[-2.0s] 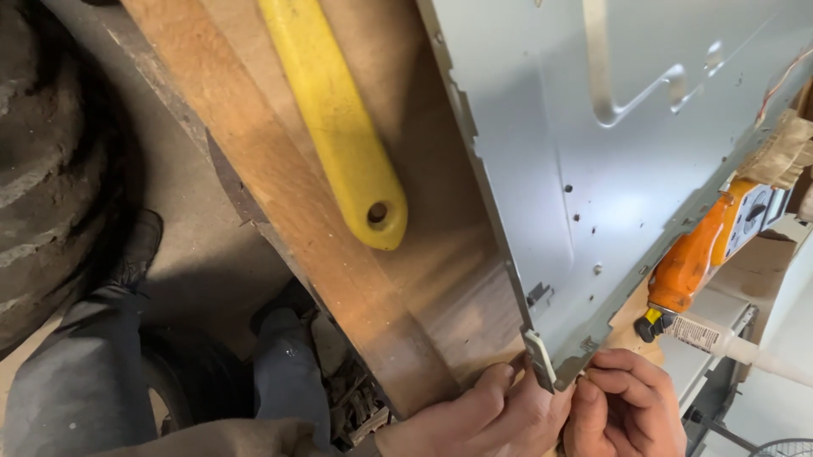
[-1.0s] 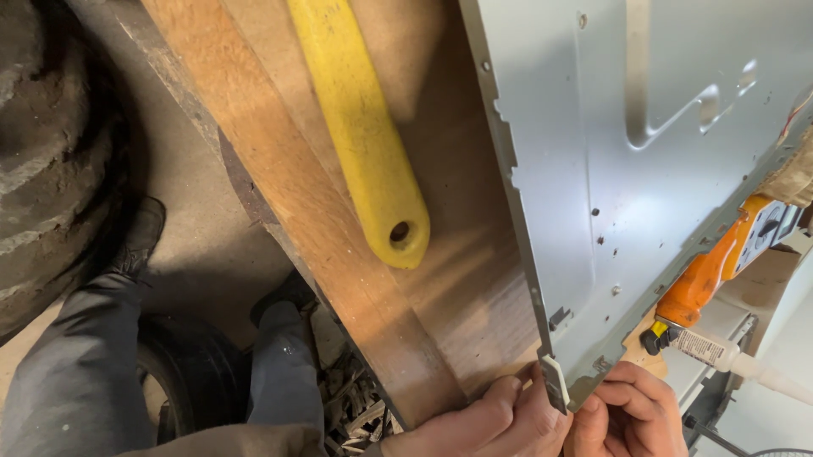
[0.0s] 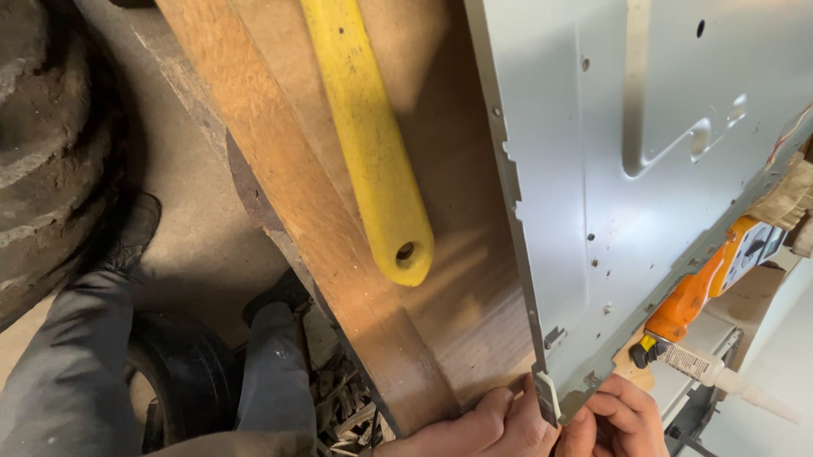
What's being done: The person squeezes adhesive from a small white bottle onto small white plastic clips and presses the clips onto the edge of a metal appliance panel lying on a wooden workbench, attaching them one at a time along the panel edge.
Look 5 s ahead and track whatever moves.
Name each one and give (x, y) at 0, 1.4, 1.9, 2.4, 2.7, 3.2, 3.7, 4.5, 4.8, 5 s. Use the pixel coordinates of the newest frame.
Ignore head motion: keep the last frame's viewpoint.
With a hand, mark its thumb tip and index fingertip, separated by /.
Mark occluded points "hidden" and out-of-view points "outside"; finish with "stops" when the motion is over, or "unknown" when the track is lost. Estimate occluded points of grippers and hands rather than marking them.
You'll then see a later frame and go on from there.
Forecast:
right hand: (578, 397)/(585, 398) (567, 395)/(573, 395) (568, 396)/(576, 398) (566, 396)/(574, 398) (566, 398)/(572, 397) (565, 398)/(572, 400) (564, 398)/(571, 398) (564, 398)/(569, 398) (561, 405)/(584, 394) (583, 394)/(588, 396)

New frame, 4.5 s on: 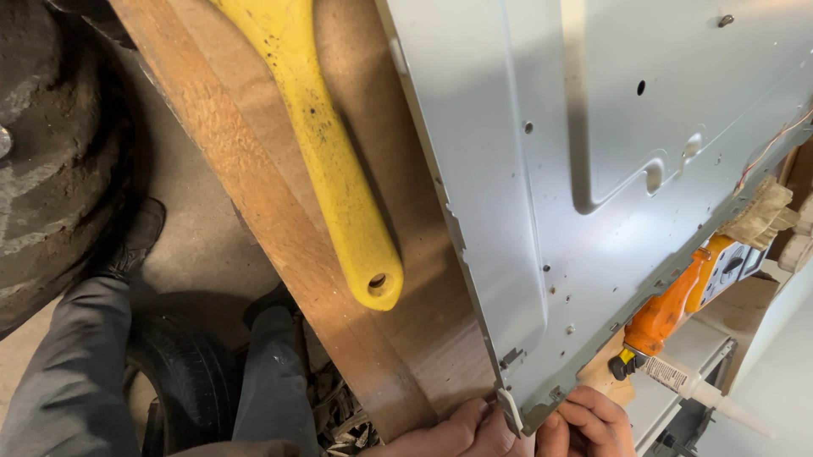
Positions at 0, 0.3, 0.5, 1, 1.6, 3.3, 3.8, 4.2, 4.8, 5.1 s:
small white plastic clip: hidden hidden hidden (549, 403) (547, 400) (538, 431) (535, 419) stops
left hand: (488, 427)/(512, 413) (493, 435)/(514, 421) (497, 433)/(515, 420) outside/(532, 445) outside/(528, 448) unknown
right hand: (553, 407)/(558, 407) (550, 414)/(572, 404) (571, 404)/(576, 405) (564, 409)/(568, 397) (556, 403)/(564, 398) (546, 431)/(553, 432) (541, 424)/(551, 423) (543, 428)/(549, 423) stops

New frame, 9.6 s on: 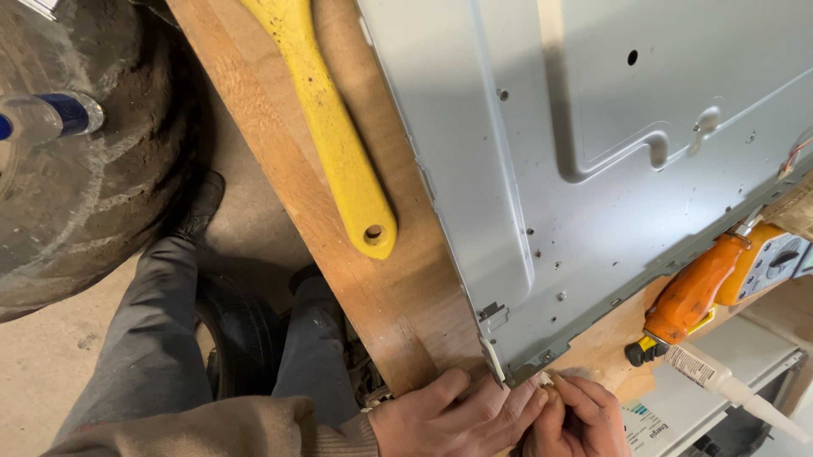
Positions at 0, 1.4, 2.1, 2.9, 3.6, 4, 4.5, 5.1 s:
small white plastic clip: (545, 380) (541, 374) (541, 374) (531, 364) stops
left hand: (512, 427)/(524, 393) (506, 420)/(524, 390) (508, 419)/(533, 387) (504, 383)/(532, 380) (512, 391)/(534, 381) (510, 391)/(534, 382) (512, 392)/(534, 385) (511, 398)/(529, 383)
right hand: (553, 387)/(560, 383) (550, 383)/(555, 379) (551, 381)/(556, 379) (543, 370)/(546, 370) stops

